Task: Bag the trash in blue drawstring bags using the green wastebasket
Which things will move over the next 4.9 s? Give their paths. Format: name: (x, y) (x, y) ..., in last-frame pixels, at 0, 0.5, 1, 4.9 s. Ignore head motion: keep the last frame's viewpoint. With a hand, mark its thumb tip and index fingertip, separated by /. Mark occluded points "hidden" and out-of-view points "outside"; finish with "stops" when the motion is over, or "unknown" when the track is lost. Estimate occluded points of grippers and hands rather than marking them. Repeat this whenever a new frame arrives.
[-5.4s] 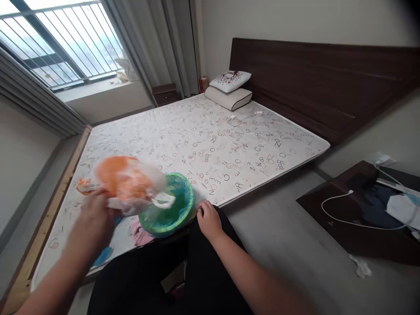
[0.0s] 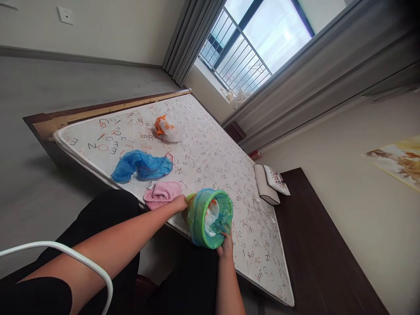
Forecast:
green mesh wastebasket: (210, 218) (216, 212) (211, 201) (253, 207)
blue drawstring bag: (213, 219) (221, 217) (211, 203) (224, 205)
small orange and white trash bundle: (212, 215) (209, 206) (207, 198) hidden
right hand: (222, 233)/(226, 223) (223, 232)/(228, 224) (218, 217)/(226, 209) (248, 209)/(246, 205)

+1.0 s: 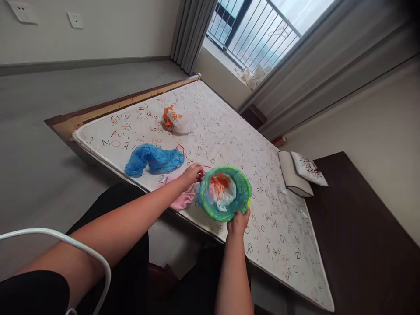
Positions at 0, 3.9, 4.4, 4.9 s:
green mesh wastebasket: (226, 193) (278, 202) stops
blue drawstring bag: (226, 195) (241, 198) (217, 172) (217, 178)
right hand: (236, 211)/(244, 202) (272, 203)/(269, 199) (234, 196)/(234, 194) (228, 192)/(227, 191)

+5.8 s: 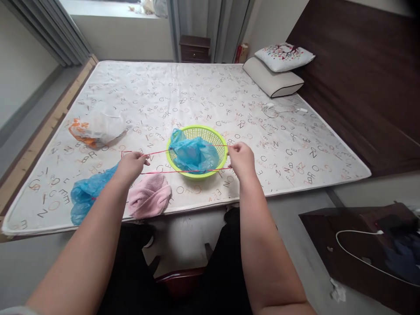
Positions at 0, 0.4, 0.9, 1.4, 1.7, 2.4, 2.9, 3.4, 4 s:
blue drawstring bag: (194, 152) (199, 146) (200, 155) (190, 157) (201, 157) (189, 160) (196, 159) (187, 156) (185, 157)
left hand: (149, 158)/(149, 157) (127, 130)/(137, 142) (134, 126)/(160, 137) (201, 171)/(208, 181) (180, 151)/(188, 168) (188, 150)/(191, 174) (202, 170)/(206, 163) (209, 172)/(209, 173) (211, 176)/(209, 180)
right hand: (229, 147)/(230, 150) (266, 124)/(253, 132) (234, 128)/(222, 127) (210, 133)/(202, 129) (248, 121)/(237, 122) (190, 157)/(193, 146) (217, 135)/(224, 131) (200, 140)/(206, 134) (206, 138)/(200, 138)

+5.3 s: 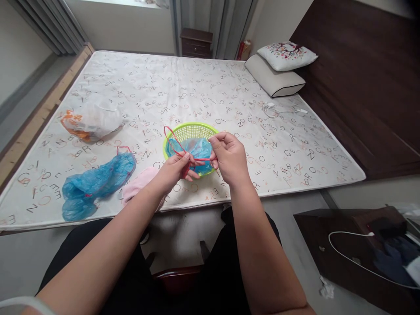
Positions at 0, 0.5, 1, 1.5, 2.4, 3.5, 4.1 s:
left hand: (194, 153)/(193, 162) (181, 148)/(182, 153) (191, 154)/(188, 163) (187, 155)/(186, 166) (186, 164)/(192, 167) (191, 171)/(194, 176) (191, 172)/(191, 178)
right hand: (209, 137)/(209, 142) (186, 158)/(186, 159) (193, 161)/(188, 151) (187, 165)/(183, 158) (194, 156)/(189, 155) (192, 151)/(189, 156) (258, 136)/(252, 142)

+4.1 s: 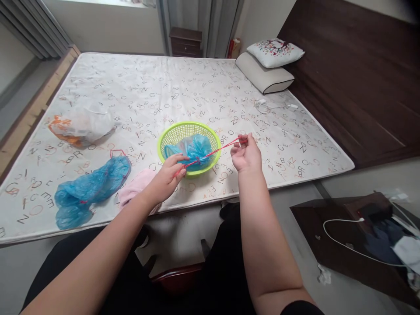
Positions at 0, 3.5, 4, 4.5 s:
green mesh wastebasket: (189, 148) (174, 149) stops
blue drawstring bag: (190, 152) (176, 155) stops
left hand: (186, 171)/(187, 177) (163, 163)/(148, 146) stops

